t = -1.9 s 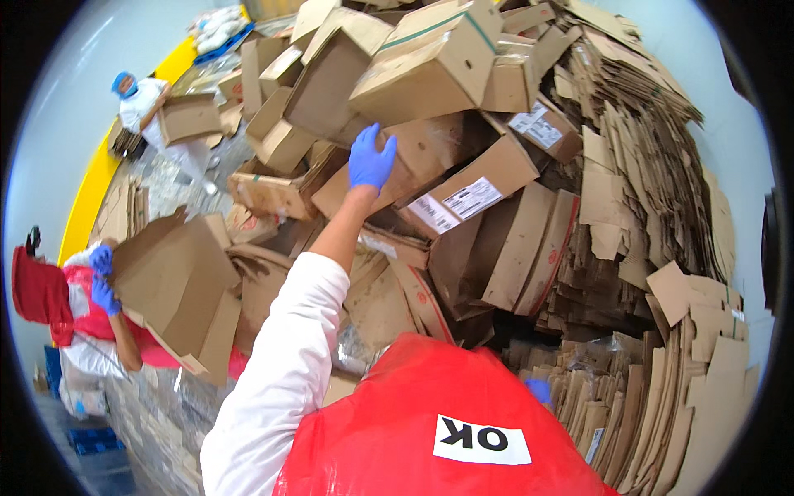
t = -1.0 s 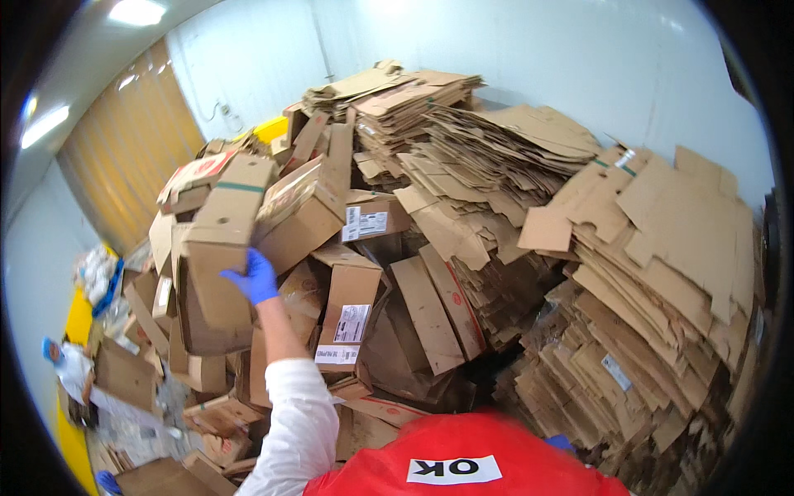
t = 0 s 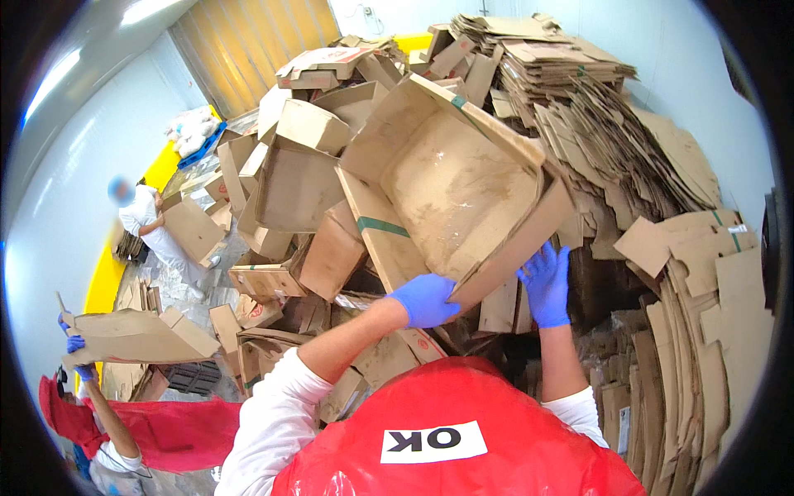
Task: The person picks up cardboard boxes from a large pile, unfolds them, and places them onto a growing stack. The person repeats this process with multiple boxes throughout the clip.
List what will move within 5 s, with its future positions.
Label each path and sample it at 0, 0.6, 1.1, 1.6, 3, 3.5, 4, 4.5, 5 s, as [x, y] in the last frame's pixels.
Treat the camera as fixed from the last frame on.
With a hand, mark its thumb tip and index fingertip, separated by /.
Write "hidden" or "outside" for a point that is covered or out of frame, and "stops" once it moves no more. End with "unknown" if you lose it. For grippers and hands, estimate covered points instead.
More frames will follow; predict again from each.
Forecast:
cardboard box with green tape: [453, 192] [435, 205] [436, 207] [436, 210] [432, 215] [429, 210] [431, 210] [405, 218] [403, 222]
left hand: [455, 307]/[448, 300] [427, 330]/[428, 319] [424, 331]/[426, 318] [400, 285]/[396, 274] [474, 307]/[466, 302] [457, 284]/[451, 287] [416, 279]/[416, 280] [292, 288]/[297, 285] [416, 303]/[417, 297]
right hand: [563, 246]/[537, 236] [527, 251]/[535, 231] [526, 259]/[534, 239] [529, 262]/[536, 243] [534, 276]/[539, 257] [528, 278]/[537, 259] [498, 233]/[516, 212] [500, 243]/[506, 229] [478, 243]/[487, 221]

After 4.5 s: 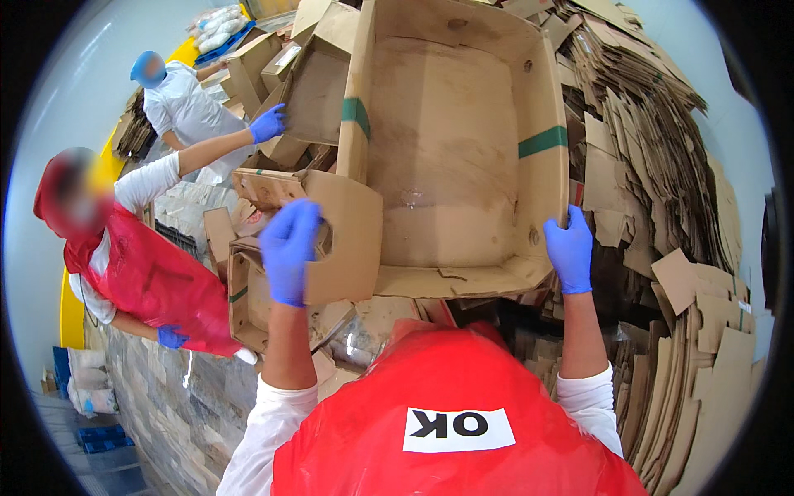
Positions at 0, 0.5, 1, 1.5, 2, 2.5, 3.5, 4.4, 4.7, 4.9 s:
left hand: [310, 211]/[316, 208] [452, 257]/[454, 250] [448, 267]/[445, 263] [448, 246]/[432, 246] [470, 199]/[449, 210] [411, 227]/[394, 222] [358, 198]/[359, 178] [376, 222]/[375, 206] [375, 159]/[376, 131] [366, 96]/[362, 60]
right hand: [552, 216]/[560, 204] [532, 210]/[545, 188] [536, 199]/[540, 175] [554, 199]/[552, 177] [564, 182]/[554, 165] [544, 192]/[546, 167] [536, 210]/[543, 186] [536, 210]/[541, 187] [538, 216]/[545, 190] [540, 226]/[547, 200]

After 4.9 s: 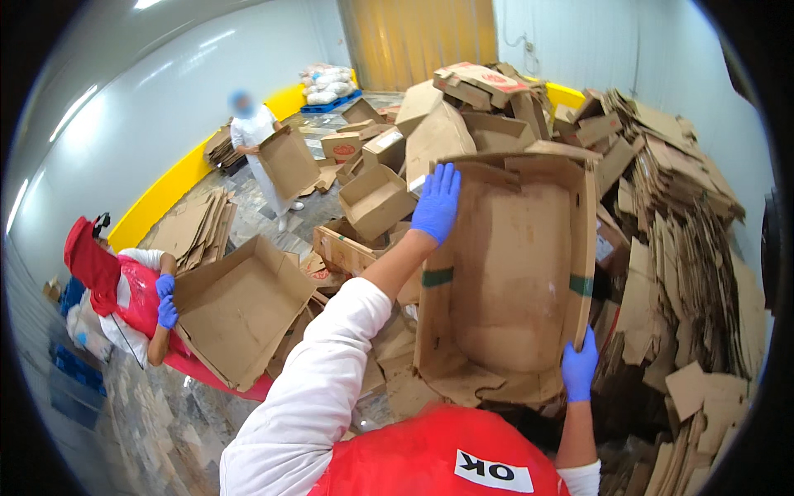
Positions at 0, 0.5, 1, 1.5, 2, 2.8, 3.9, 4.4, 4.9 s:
cardboard box with green tape: [509, 279] [505, 280] [515, 281] [518, 274] [511, 276] [529, 332] [527, 285] [532, 287] [523, 286]
left hand: [454, 207]/[457, 175] [457, 205]/[450, 200] [451, 187]/[439, 198] [426, 184]/[429, 193] [443, 187]/[444, 200] [564, 281]/[574, 221] [431, 339]/[430, 313] [461, 365]/[447, 344] [462, 291]/[469, 285]
right hand: [572, 343]/[582, 322] [577, 339]/[585, 316] [607, 319]/[613, 297] [615, 300]/[620, 281] [592, 300]/[608, 279] [495, 290]/[489, 277] [583, 199]/[578, 196] [590, 199]/[582, 197] [590, 192]/[584, 190]

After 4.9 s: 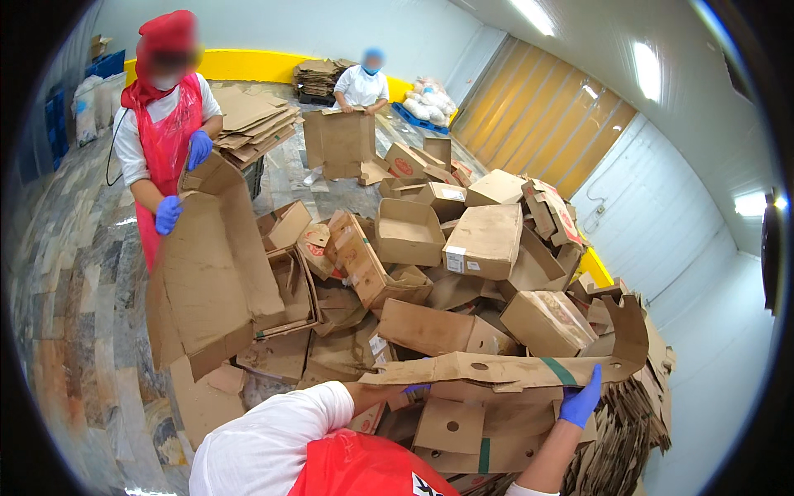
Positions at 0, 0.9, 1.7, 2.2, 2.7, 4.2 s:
cardboard box with green tape: [509, 397] [481, 435] [543, 370] [516, 386] [522, 377] [520, 360]
left hand: [463, 370]/[463, 367] [500, 389]/[495, 393] [534, 283]/[534, 290] [457, 301]/[457, 306] [472, 290]/[475, 304] [455, 333]/[443, 332]
right hand: [599, 365]/[593, 360] [534, 405]/[553, 400] [534, 472]/[551, 476] [508, 473]/[502, 469] [531, 459]/[525, 454] [452, 402]/[453, 402]

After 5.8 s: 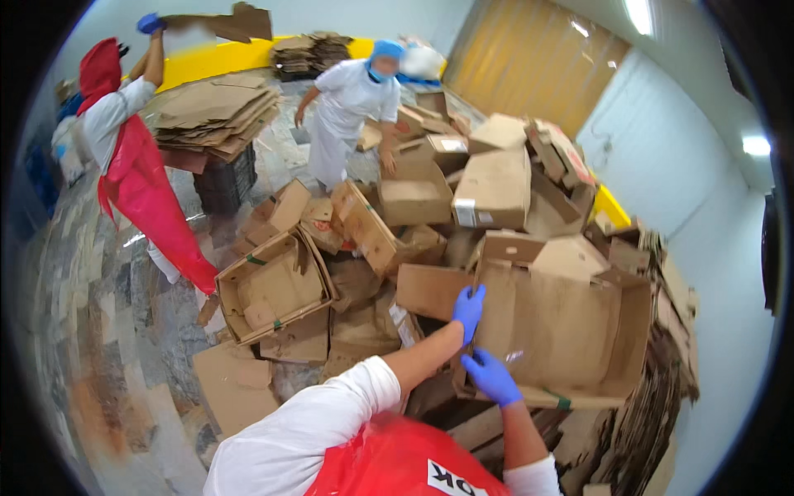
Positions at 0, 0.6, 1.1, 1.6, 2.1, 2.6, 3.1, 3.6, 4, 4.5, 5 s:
cardboard box with green tape: [552, 325] [543, 329] [550, 338] [551, 342] [561, 336] [570, 350] [534, 346] [512, 334] [507, 338] stops
left hand: [483, 287]/[474, 289] [458, 283]/[460, 283] [486, 306]/[481, 290] [521, 362]/[526, 380] [529, 341]/[539, 347] [554, 491]/[590, 462] [523, 454]/[558, 428] [404, 303]/[405, 302] [410, 310]/[418, 316] stops
right hand: [465, 369]/[468, 364] [516, 379]/[512, 383] [517, 424]/[515, 421] [547, 415]/[558, 415] [551, 400]/[557, 395] [589, 448]/[582, 423] [566, 472]/[565, 462] [546, 472]/[548, 463] [547, 467]/[557, 464] [506, 435]/[508, 424] [514, 428]/[511, 425]

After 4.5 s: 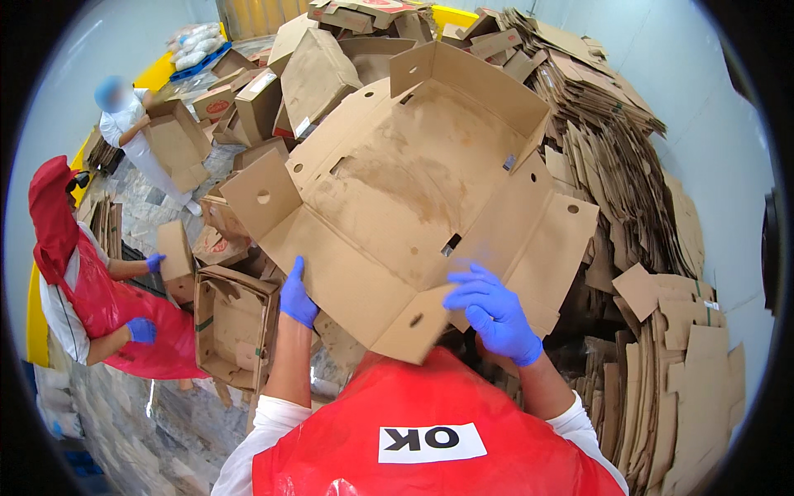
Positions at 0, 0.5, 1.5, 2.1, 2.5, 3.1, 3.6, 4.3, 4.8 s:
cardboard box with green tape: [409, 196] [405, 202] [412, 179] [409, 197] [412, 200] [427, 211] [399, 201] [399, 204] [409, 205]
left hand: [302, 256]/[315, 251] [297, 254]/[311, 248] [284, 278]/[291, 272] [271, 265]/[283, 261] [283, 259]/[296, 256] [314, 269]/[326, 263] [335, 296]/[347, 276] [333, 293]/[347, 281] [320, 294]/[332, 280]
right hand: [464, 313]/[456, 300] [476, 290]/[471, 287] [573, 166]/[572, 171] [554, 256]/[556, 260] [496, 311]/[477, 308] [580, 298]/[565, 290] [502, 298]/[504, 259] [508, 323]/[505, 327] [504, 333]/[498, 317]

